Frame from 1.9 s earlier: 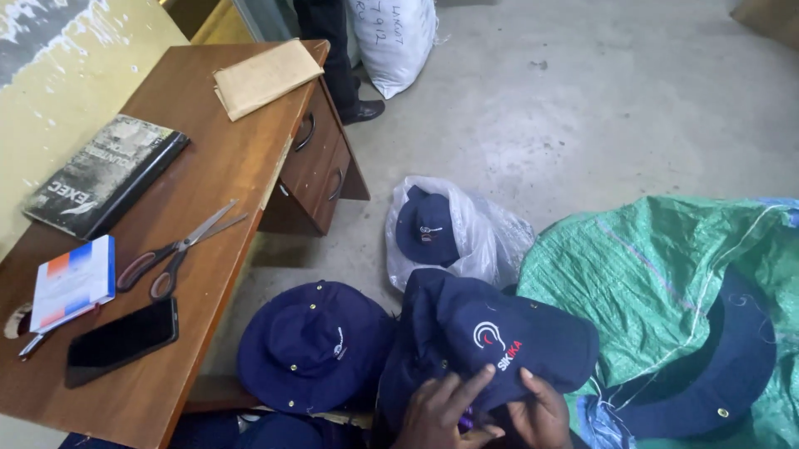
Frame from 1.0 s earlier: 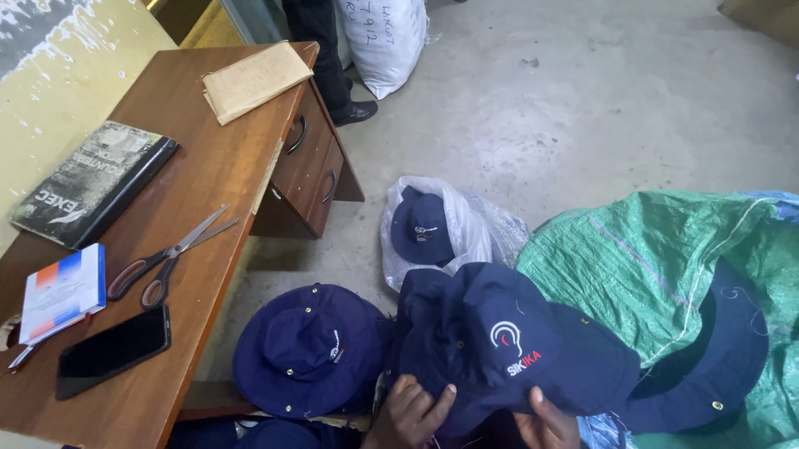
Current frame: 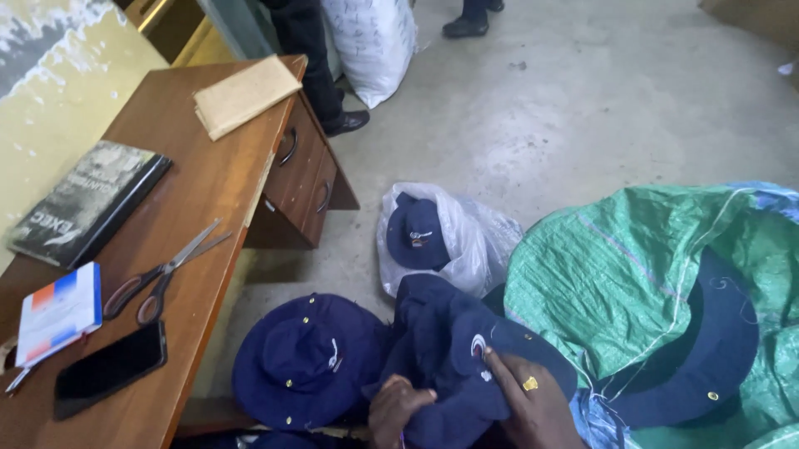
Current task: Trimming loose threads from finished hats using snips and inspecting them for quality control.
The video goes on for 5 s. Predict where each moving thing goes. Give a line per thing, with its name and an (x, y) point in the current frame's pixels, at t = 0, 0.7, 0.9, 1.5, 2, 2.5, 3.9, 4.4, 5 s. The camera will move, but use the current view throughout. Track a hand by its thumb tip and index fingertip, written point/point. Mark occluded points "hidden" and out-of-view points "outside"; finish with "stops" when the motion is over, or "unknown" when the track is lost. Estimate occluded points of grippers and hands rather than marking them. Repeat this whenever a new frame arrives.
navy bucket hat with SIKIKA logo: (472, 368) (459, 379) (457, 364) (489, 316) (495, 308) (493, 311) (497, 308) (497, 308) (489, 311)
small purple thread snips: hidden hidden hidden (472, 394) (490, 383) (488, 381) (487, 374) stops
left hand: (420, 396)/(434, 391) (431, 338)/(441, 312) (423, 283)/(424, 261) (498, 398)/(466, 346) (496, 383)/(482, 349) (495, 379)/(482, 345) (491, 383)/(479, 344) (491, 381)/(480, 345) (485, 380)/(478, 347)
right hand: (504, 393)/(488, 351) (482, 406)/(484, 398) (494, 372)/(478, 353) (534, 354)/(490, 336) (542, 366)/(479, 372) (540, 372)/(484, 359) (533, 376)/(484, 362) (532, 374)/(483, 358) (526, 370)/(474, 358)

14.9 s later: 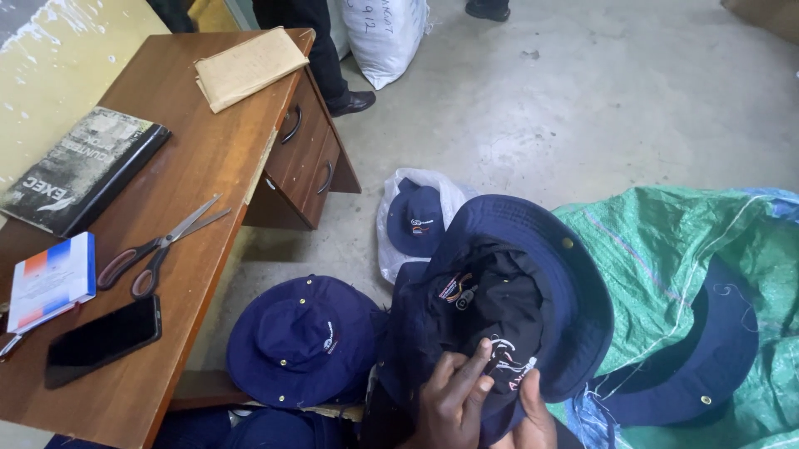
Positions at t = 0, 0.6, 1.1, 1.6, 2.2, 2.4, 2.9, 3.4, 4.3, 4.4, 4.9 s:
navy bucket hat with SIKIKA logo: (504, 308) (503, 311) (497, 312) (493, 315) (493, 315) (493, 317) (492, 319) (493, 318) (496, 315) (495, 316) (492, 321)
small purple thread snips: (488, 372) (483, 372) (482, 366) (445, 364) (450, 365) (462, 365) stops
left hand: (486, 380)/(487, 344) (483, 378)/(481, 343) (481, 365)/(480, 343) (479, 364)/(466, 324) (467, 364)/(457, 324) (471, 368)/(463, 328) (468, 370)/(463, 333) (470, 369)/(464, 335) (470, 365)/(466, 329) stops
right hand: (536, 374)/(482, 354) (534, 375)/(481, 352) (529, 375)/(474, 359) (527, 366)/(467, 350) (526, 361)/(467, 343) (527, 361)/(472, 347) (527, 363)/(468, 352) (528, 368)/(472, 357) (522, 367)/(487, 346) (523, 370)/(483, 349) (529, 365)/(478, 348)

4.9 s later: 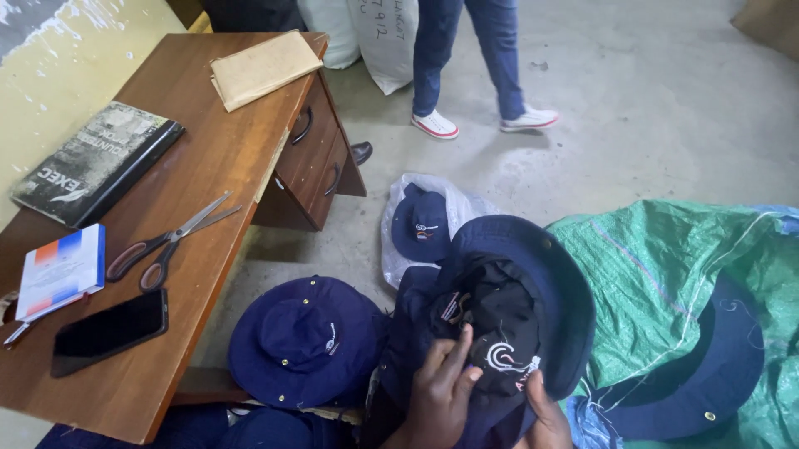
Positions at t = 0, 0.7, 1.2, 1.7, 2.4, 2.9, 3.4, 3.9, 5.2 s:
navy bucket hat with SIKIKA logo: (499, 324) (485, 333) (486, 337) (482, 342) (478, 344) (478, 345) (474, 341) (471, 342) (465, 343)
small purple thread snips: (469, 363) (472, 370) (449, 357) (453, 363) (455, 371) (461, 363) (451, 362) stops
left hand: (477, 367)/(470, 328) (480, 371)/(473, 348) (465, 372)/(473, 353) (470, 381)/(481, 362) (470, 385)/(476, 377) (468, 373)/(472, 359) stops
right hand: (536, 369)/(484, 350) (514, 371)/(504, 354) (503, 381)/(491, 358) (501, 388)/(490, 370) (510, 377)/(498, 356) (505, 382)/(502, 356) (506, 377)/(492, 368) (511, 374)/(489, 371) (509, 375)/(495, 374)

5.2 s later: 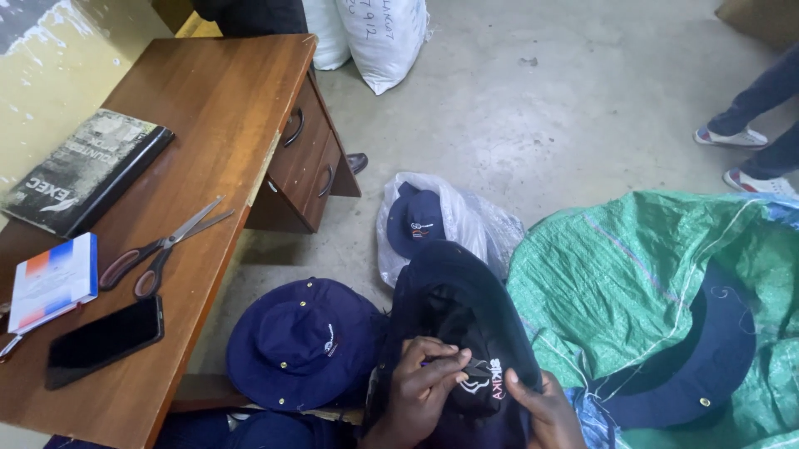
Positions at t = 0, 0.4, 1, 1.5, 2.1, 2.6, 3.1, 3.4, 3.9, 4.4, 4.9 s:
navy bucket hat with SIKIKA logo: (459, 339) (461, 340) (465, 341) (467, 347) (463, 356) (485, 350) (474, 342) (480, 342) (476, 345) (482, 340) (484, 342)
small purple thread snips: (447, 362) (445, 360) (452, 365) (398, 341) (413, 388) hidden hidden hidden (446, 358) (421, 361) (394, 365)
left hand: (466, 369)/(468, 354) (464, 367)/(468, 355) (474, 365)/(480, 359) (393, 350)/(409, 322) (464, 409)/(450, 414) outside/(519, 441) (517, 424)/(516, 428) (518, 420)/(520, 427) (461, 349)/(458, 311) (463, 370)/(478, 353) (424, 343)/(413, 308)
right hand: (504, 369)/(491, 369) (504, 368)/(490, 364) (504, 370)/(490, 359) (490, 394)/(493, 379) (542, 325)/(545, 307) unknown

